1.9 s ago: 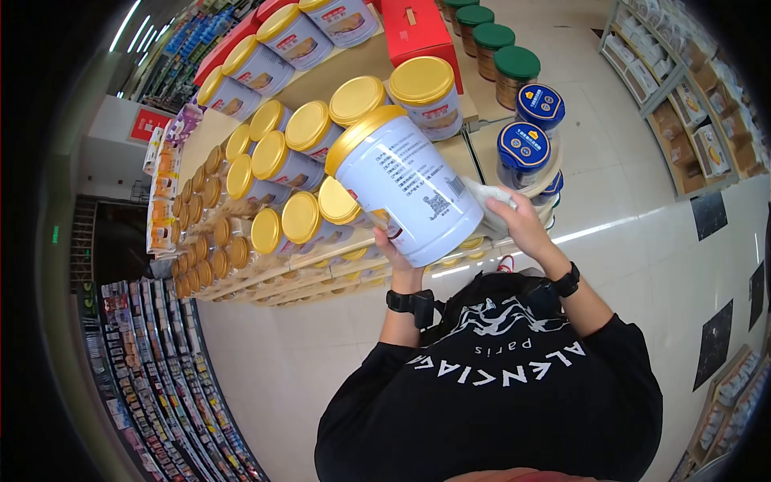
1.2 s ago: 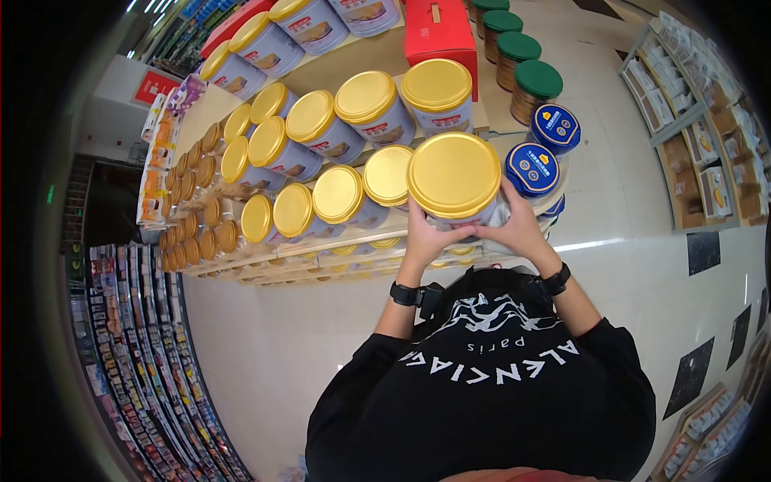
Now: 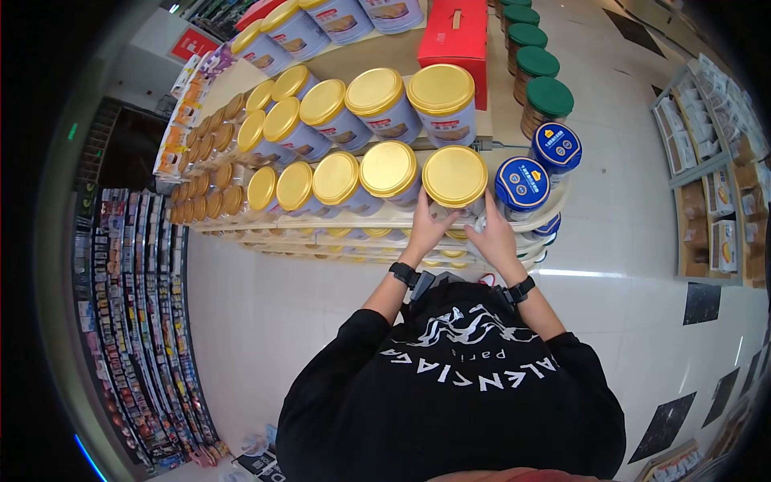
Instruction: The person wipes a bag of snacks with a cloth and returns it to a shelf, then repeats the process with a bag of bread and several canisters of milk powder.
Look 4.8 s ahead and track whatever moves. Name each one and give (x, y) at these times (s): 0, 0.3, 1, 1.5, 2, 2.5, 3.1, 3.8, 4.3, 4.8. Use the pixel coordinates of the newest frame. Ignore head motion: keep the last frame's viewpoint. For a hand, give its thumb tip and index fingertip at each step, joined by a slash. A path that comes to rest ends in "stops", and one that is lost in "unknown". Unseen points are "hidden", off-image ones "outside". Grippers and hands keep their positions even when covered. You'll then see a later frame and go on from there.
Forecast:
pale blue milk powder canister with gold lid: (392, 175) (392, 175) (399, 175) (404, 188) (403, 213) (352, 229) (371, 255) (373, 288) (396, 279) (383, 273)
white wiping cloth: (478, 221) (462, 231) (415, 257) (408, 264) (414, 255) (350, 276) (386, 270) (416, 303) (386, 321) (352, 342)
left hand: (459, 215)/(432, 180) (426, 224)/(413, 203) (394, 181)/(371, 150) (397, 205)/(370, 162) (376, 246)/(357, 196) (330, 263)/(323, 210) (317, 282)/(336, 238) (301, 319)/(332, 279) (311, 302)/(348, 270) (343, 317)/(357, 275)
right hand: (469, 224)/(487, 192) (450, 234)/(454, 223) (400, 249)/(404, 235) (403, 235)/(417, 216) (407, 225)/(423, 213) (341, 250)/(350, 230) (376, 278)/(389, 253) (405, 310)/(403, 285) (436, 310)/(412, 301) (365, 360)/(340, 344)

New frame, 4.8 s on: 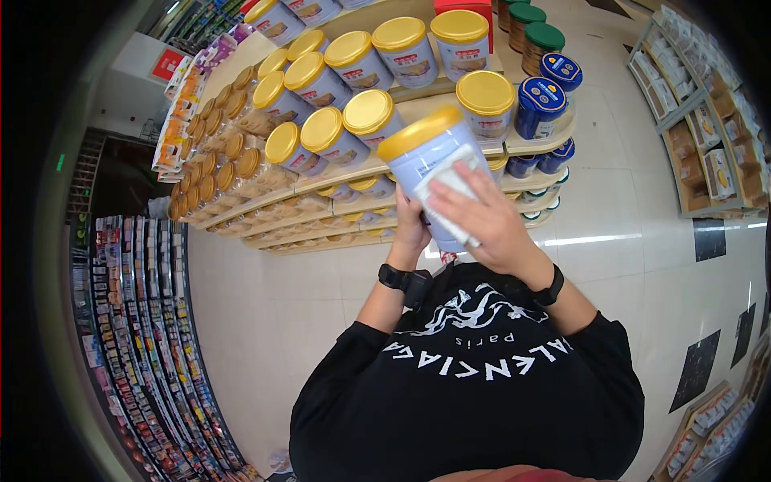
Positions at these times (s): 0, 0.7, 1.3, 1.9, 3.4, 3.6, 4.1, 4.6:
pale blue milk powder canister with gold lid: (438, 176) (406, 189) (442, 178) (385, 149) (391, 164) (389, 157) (384, 152) (379, 143)
white wiping cloth: (448, 193) hidden hidden (392, 197) (417, 128) (384, 181) (415, 156) (444, 134)
left hand: (419, 194)/(421, 164) (348, 213)/(389, 172) (423, 192)/(400, 154) (362, 172)/(367, 150) (381, 172)/(366, 146) (373, 169)/(361, 149) (342, 173)/(361, 149) (353, 173)/(346, 152)
right hand: (462, 221)/(436, 194) (455, 188)/(437, 193) (483, 156)/(466, 149) (411, 219)/(385, 206) (413, 142)/(408, 112) (404, 202)/(372, 188) (441, 153)/(428, 144) (448, 138)/(433, 125)

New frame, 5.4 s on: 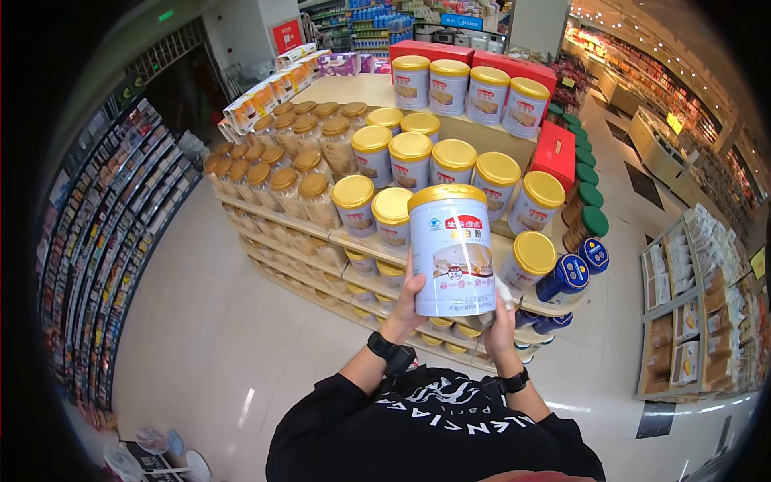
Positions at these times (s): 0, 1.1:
pale blue milk powder canister with gold lid: (452, 251) (464, 281)
white wiping cloth: (504, 296) (486, 291)
left hand: (422, 279)/(427, 244) (456, 320)/(444, 270)
right hand: (498, 293)/(490, 280) (476, 313)/(473, 286)

